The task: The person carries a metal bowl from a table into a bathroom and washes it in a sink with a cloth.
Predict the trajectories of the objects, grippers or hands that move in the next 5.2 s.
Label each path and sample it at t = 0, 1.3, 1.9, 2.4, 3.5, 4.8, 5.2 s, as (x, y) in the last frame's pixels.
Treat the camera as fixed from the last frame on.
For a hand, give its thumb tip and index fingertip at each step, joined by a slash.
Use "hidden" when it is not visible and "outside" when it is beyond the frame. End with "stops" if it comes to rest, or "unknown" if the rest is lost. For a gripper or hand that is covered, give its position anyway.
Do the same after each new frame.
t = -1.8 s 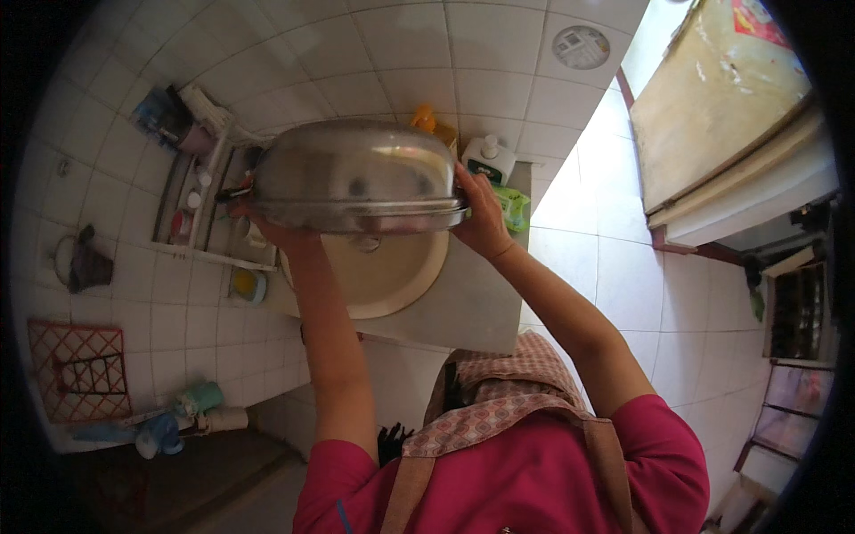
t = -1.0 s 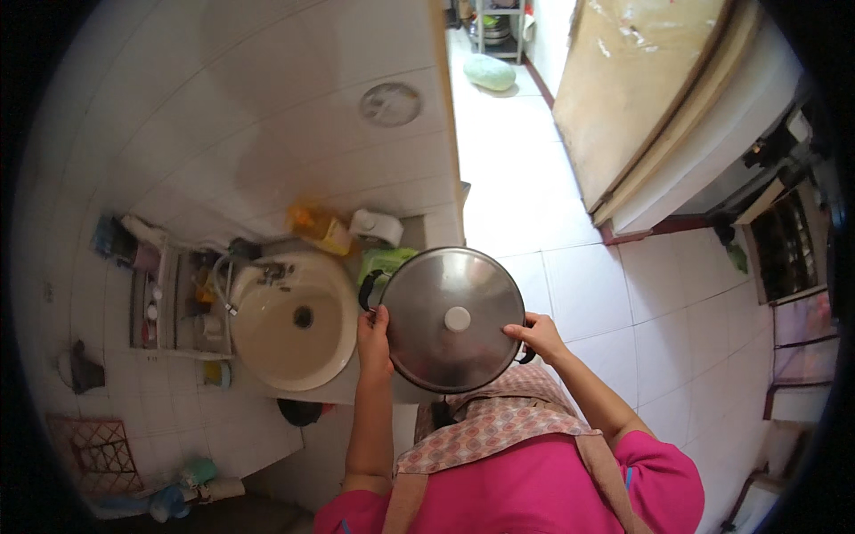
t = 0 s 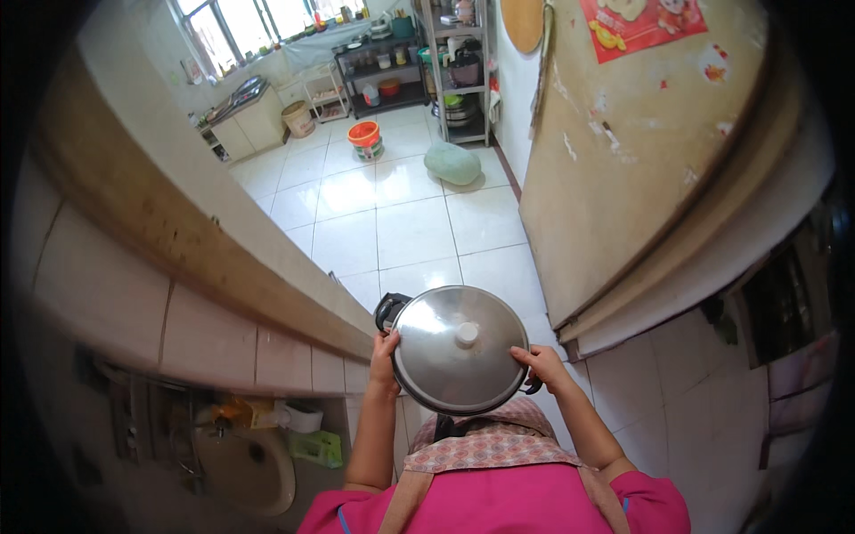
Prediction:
steel pot with lid and black handles: (461, 348) (343, 130) (294, 117) (244, 152) (172, 176) (156, 168) (147, 175)
left hand: (397, 330)/(397, 327) (317, 170)/(316, 174) (282, 154)/(279, 160) (235, 185)/(234, 190) (169, 201)/(169, 207) (153, 186)/(153, 190) (144, 192)/(144, 197)
right hand: (514, 348)/(517, 361) (379, 136)/(386, 144) (319, 118)/(323, 123) (264, 147)/(269, 152) (190, 170)/(193, 173) (169, 162)/(171, 166) (156, 170)/(159, 175)

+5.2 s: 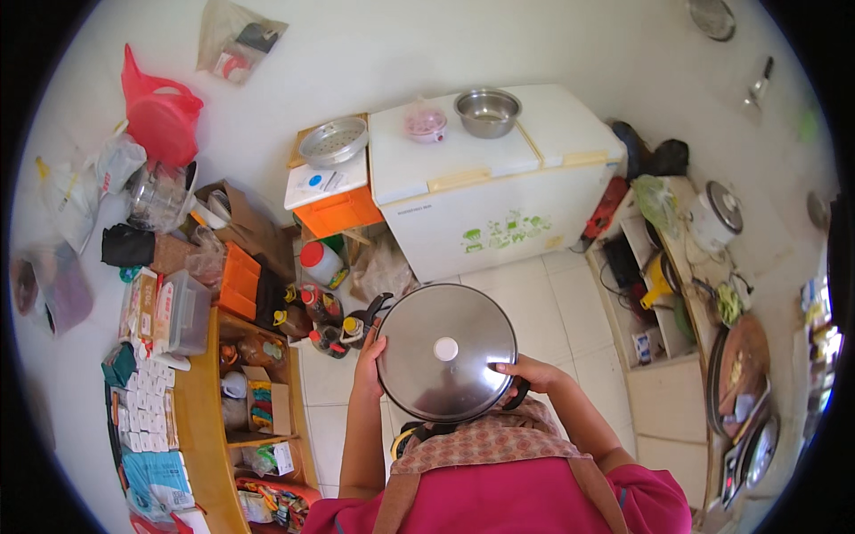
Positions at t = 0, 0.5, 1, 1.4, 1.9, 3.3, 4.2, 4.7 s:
steel pot with lid and black handles: (446, 352) (426, 225) (396, 159) (375, 139) (332, 128) stops
perforated metal steamer tray: (333, 142) (333, 142) (334, 146) (303, 154) (268, 168) (481, 83) (323, 107) (323, 119)
left hand: (383, 340)/(382, 321) (361, 234)/(375, 231) (332, 169)/(323, 190) (302, 186)/(300, 192) (272, 205)/(274, 205) (452, 96)/(451, 102) (317, 125)/(310, 132) (315, 132)/(312, 139)
right hand: (497, 366)/(488, 369) (473, 228)/(471, 246) (436, 169)/(438, 188) (411, 147)/(413, 164) (353, 132)/(355, 146) (501, 125)/(502, 131) (483, 123)/(485, 126) (485, 121)/(491, 133)

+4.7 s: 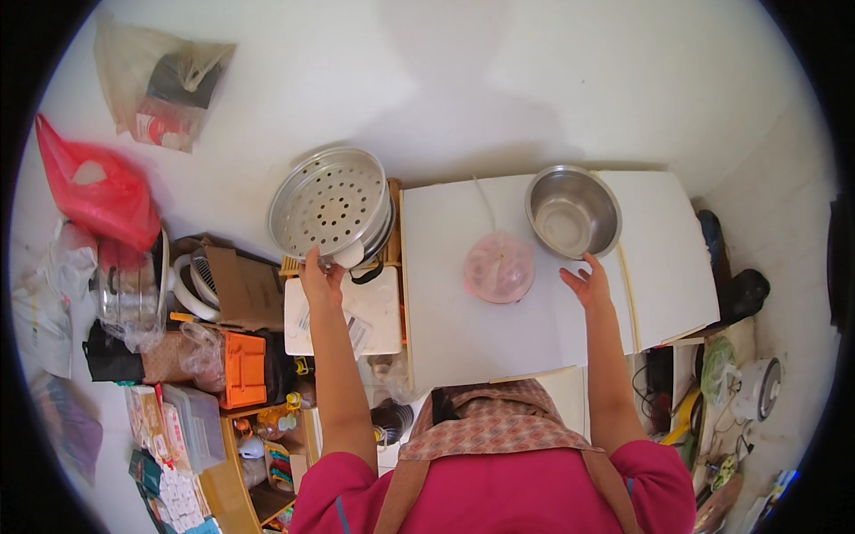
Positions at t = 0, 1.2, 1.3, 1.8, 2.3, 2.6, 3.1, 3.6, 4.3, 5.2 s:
perforated metal steamer tray: (329, 206) (322, 323) (322, 323) (322, 323) (322, 323) hidden hidden hidden hidden hidden
stainless steel bowl: (573, 212) (588, 237) (596, 251) (597, 371) (599, 507) outside outside outside outside hidden
left hand: (315, 250)/(312, 248) (367, 353)/(376, 356) (380, 353)/(388, 356) (502, 378)/(509, 363) (573, 498)/(579, 486) outside outside outside outside unknown
right hand: (587, 253)/(586, 258) (587, 283)/(579, 276) (591, 300)/(584, 292) (582, 423)/(578, 411) outside/(566, 527) outside outside outside outside unknown

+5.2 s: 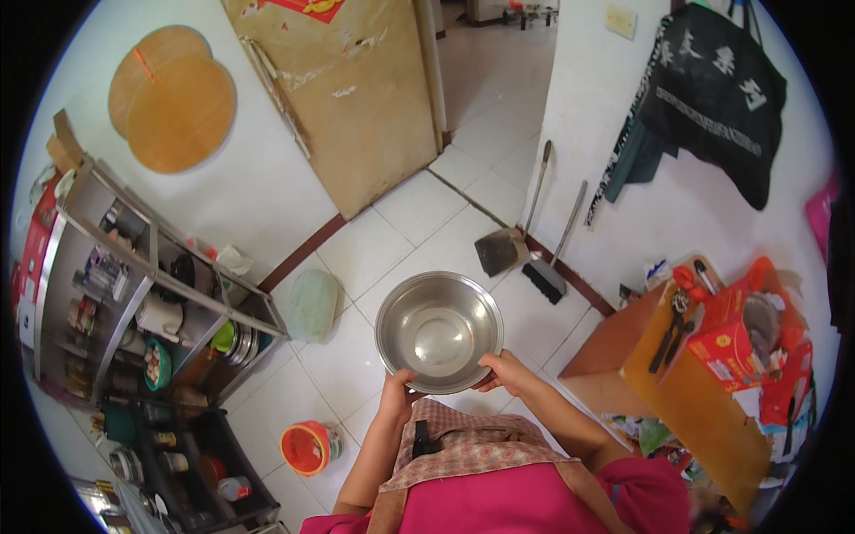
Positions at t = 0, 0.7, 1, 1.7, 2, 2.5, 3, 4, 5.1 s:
stainless steel bowl: (438, 332) (448, 154) (463, 115) (529, 74) (565, 80) (611, 99) (639, 118) (661, 126) (630, 153)
left hand: (411, 374)/(416, 364) (419, 159)/(419, 159) (440, 111)/(442, 115) (508, 60)/(512, 64) (544, 62)/(550, 67) (596, 77)/(600, 86) (631, 95)/(636, 104) (664, 105)/(668, 118) (675, 30)/(676, 27)
right hand: (481, 361)/(472, 362) (466, 158)/(463, 167) (481, 117)/(477, 126) (532, 73)/(529, 81) (564, 78)/(561, 85) (604, 93)/(601, 99) (627, 106)/(623, 110) (647, 110)/(646, 115) (616, 139)/(611, 146)

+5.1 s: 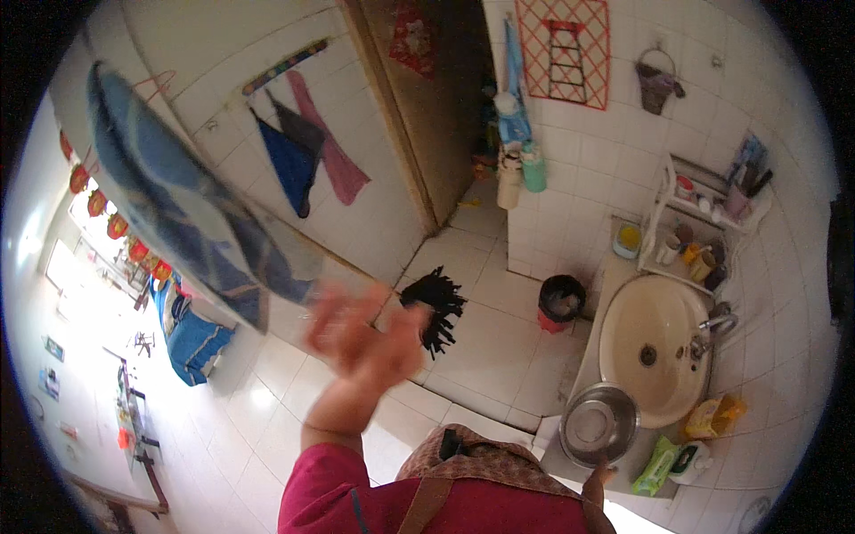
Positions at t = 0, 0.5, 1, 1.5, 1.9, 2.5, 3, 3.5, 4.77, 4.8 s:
blue patterned towel: (200, 207) (185, 182) (149, 150) (192, 188) (192, 188) hidden hidden hidden hidden hidden
small purple scrubbing cloth: (664, 83) (664, 83) (664, 83) (664, 83) (664, 83) (667, 83) (649, 63) (659, 373) (717, 412) (718, 411)
left hand: (410, 301)/(416, 294) (197, 138)/(192, 119) (163, 145)/(156, 124) (388, 164)/(385, 144) (579, 146)/(580, 139) (664, 88)/(658, 78) (639, 51)/(631, 53) (638, 373)/(639, 370) (732, 397)/(738, 411) (732, 397)/(737, 410)
right hand: (609, 457)/(613, 460) (446, 301)/(458, 271) (315, 266)/(308, 238) (440, 254)/(436, 238) (587, 255)/(588, 246) (657, 254)/(659, 248) (663, 276)/(664, 270) (656, 372)/(663, 377) (724, 405)/(729, 401) (723, 404)/(728, 401)

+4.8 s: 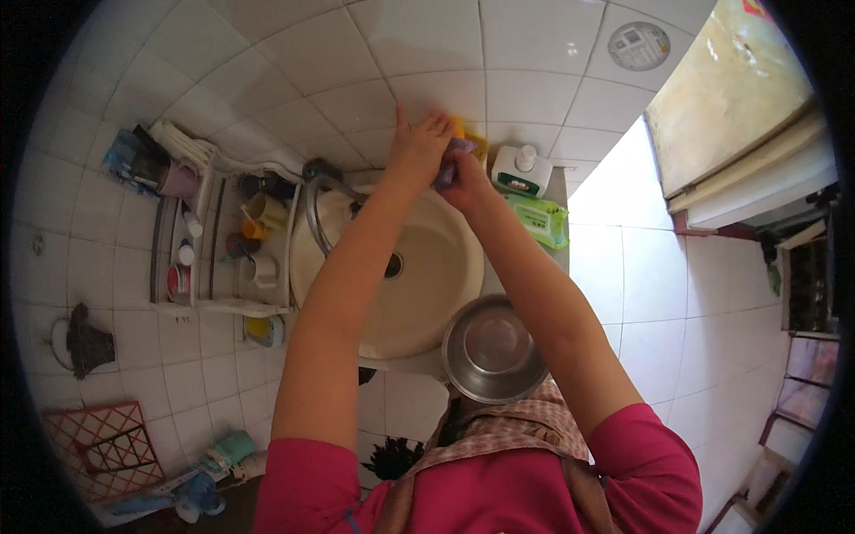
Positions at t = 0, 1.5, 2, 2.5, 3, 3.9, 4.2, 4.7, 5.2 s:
stainless steel bowl: (496, 348) (505, 344) (493, 347) (383, 335) (326, 341) (363, 306) (358, 309) (360, 315) (367, 298)
small purple scrubbing cloth: (453, 159) (522, 318) (485, 342) (399, 350) (336, 374) (397, 299) (364, 340) (393, 285) (374, 269)
left hand: (431, 143)/(450, 123) (463, 346)/(449, 324) (453, 350)/(448, 325) (359, 348)/(346, 326) (309, 349)/(297, 328) (354, 345)/(342, 326) (350, 350)/(331, 321) (352, 350)/(336, 326) (362, 343)/(350, 329)
right hand: (443, 153)/(436, 141) (506, 341)/(512, 327) (483, 358)/(491, 355) (393, 360)/(399, 342) (356, 386)/(342, 366) (404, 334)/(392, 314) (374, 354)/(366, 336) (392, 316)/(383, 289) (376, 308)/(377, 276)

